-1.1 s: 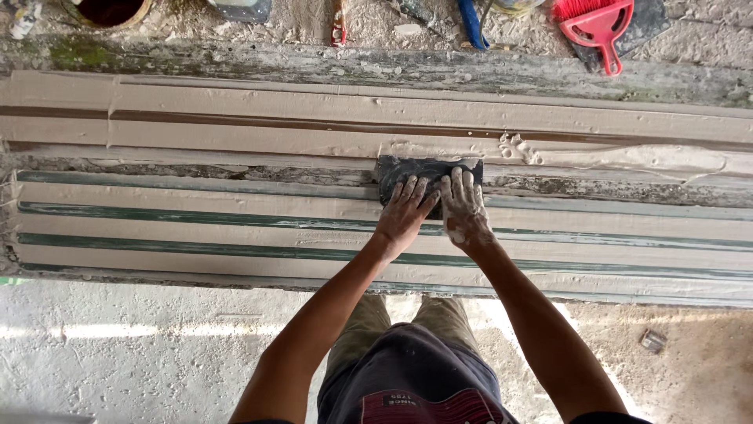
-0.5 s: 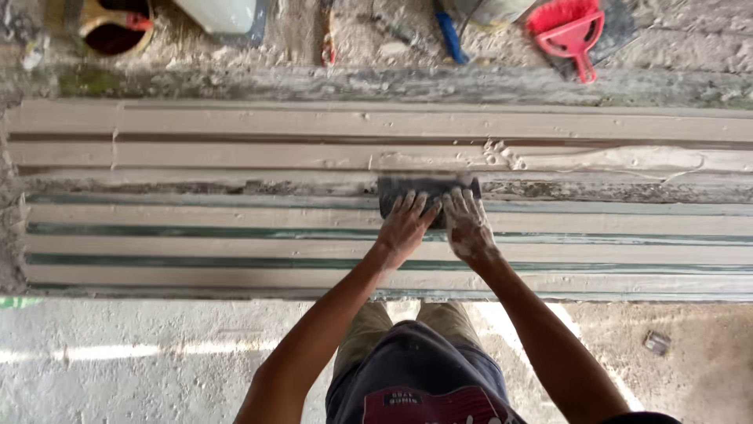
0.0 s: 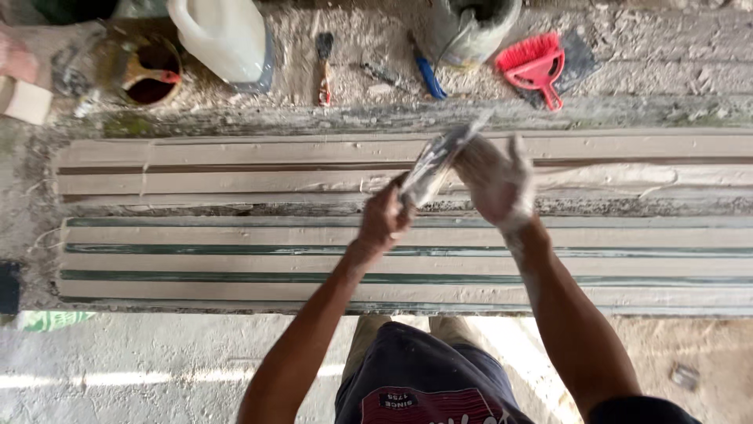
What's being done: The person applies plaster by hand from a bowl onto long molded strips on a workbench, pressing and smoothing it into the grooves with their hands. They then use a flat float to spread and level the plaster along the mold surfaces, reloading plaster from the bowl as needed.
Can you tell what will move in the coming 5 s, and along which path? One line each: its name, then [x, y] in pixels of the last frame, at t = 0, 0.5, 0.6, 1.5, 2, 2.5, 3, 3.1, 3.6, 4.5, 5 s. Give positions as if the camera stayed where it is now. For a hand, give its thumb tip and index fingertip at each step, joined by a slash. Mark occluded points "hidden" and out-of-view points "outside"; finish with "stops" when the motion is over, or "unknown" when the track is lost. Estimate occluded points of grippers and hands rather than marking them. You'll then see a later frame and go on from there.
dark flat plaster scraper: [440, 159] [409, 142] [405, 130] [470, 86] [423, 85] [416, 95] [414, 87] [418, 94] [437, 102] [434, 115] [460, 162]
left hand: [411, 199]/[406, 172] [393, 178]/[384, 160] [381, 170]/[373, 155] [449, 146]/[436, 122] [414, 145]/[408, 134] [414, 147]/[404, 130] [413, 134]/[398, 111] [414, 140]/[400, 115] [431, 149]/[423, 137] [416, 144]/[405, 130] [437, 189]/[452, 170]
right hand: [517, 131]/[467, 124] [475, 119]/[445, 69] [470, 159]/[443, 106] [487, 117]/[478, 74] [508, 165]/[484, 64] [572, 9]/outside outside/[500, 27] [587, 2]/[493, 31] outside/[492, 34] [489, 90]/[470, 72] [457, 212]/[485, 148]

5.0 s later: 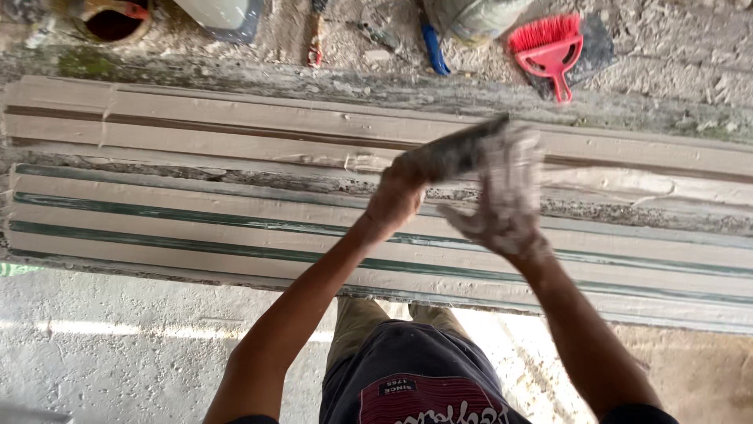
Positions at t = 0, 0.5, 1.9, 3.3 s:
dark flat plaster scraper: [456, 151] [468, 200] [393, 268] [262, 270]
left hand: [428, 177]/[447, 159] [451, 225]/[479, 208] [380, 272]/[386, 249] [261, 309]/[260, 304]
right hand: [446, 206]/[487, 143] [478, 221]/[486, 193] [412, 275]/[406, 263] [469, 177]/[436, 196]

